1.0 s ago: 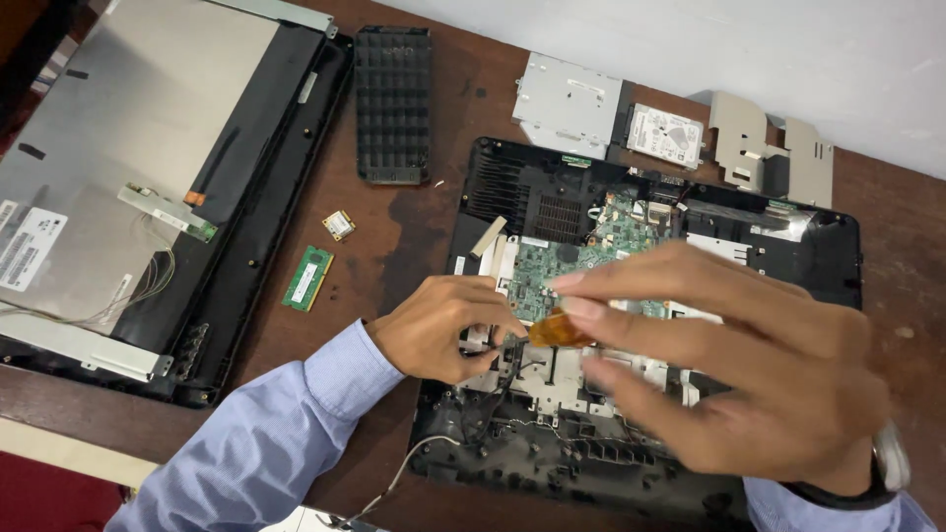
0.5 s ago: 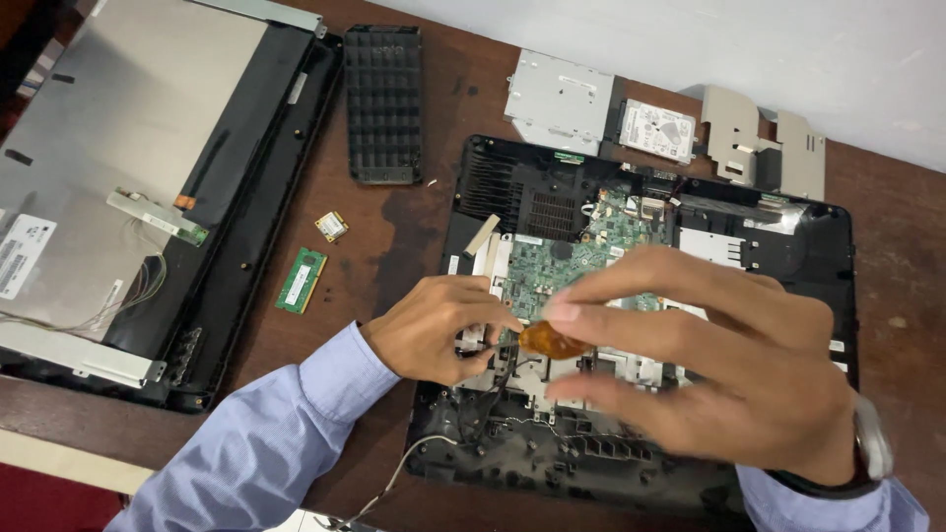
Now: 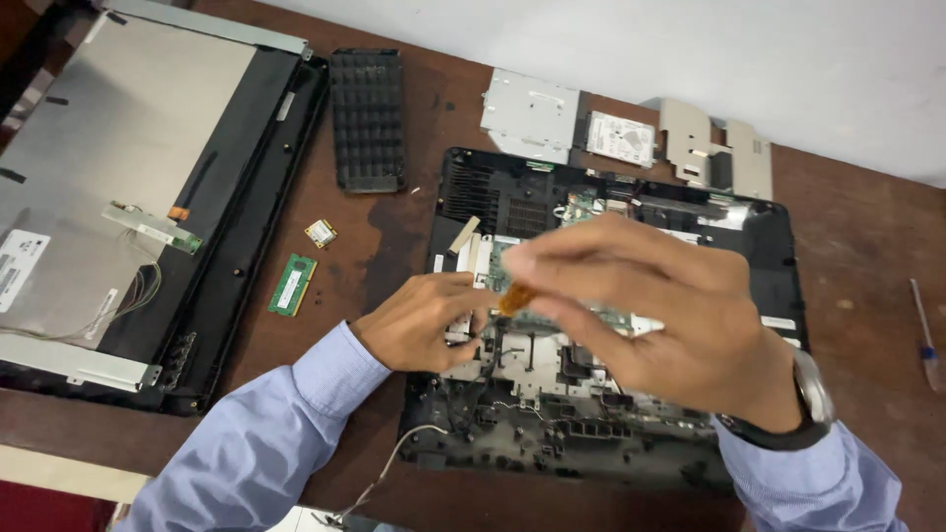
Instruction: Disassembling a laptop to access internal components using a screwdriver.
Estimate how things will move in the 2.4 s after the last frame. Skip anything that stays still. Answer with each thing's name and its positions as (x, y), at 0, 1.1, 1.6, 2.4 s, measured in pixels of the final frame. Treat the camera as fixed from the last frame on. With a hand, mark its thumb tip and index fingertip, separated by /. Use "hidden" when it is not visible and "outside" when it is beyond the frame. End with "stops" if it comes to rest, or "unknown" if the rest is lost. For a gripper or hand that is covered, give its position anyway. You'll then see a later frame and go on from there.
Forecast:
orange-handled screwdriver: (510, 303) (843, 361) (837, 359) (571, 253)
left hand: (470, 333)/(506, 309) (545, 282)/(565, 268) (539, 285)/(566, 267) (499, 297)/(505, 290)
right hand: (534, 306)/(520, 276) (915, 375)/outside (880, 366)/(920, 359) (591, 231)/(604, 199)

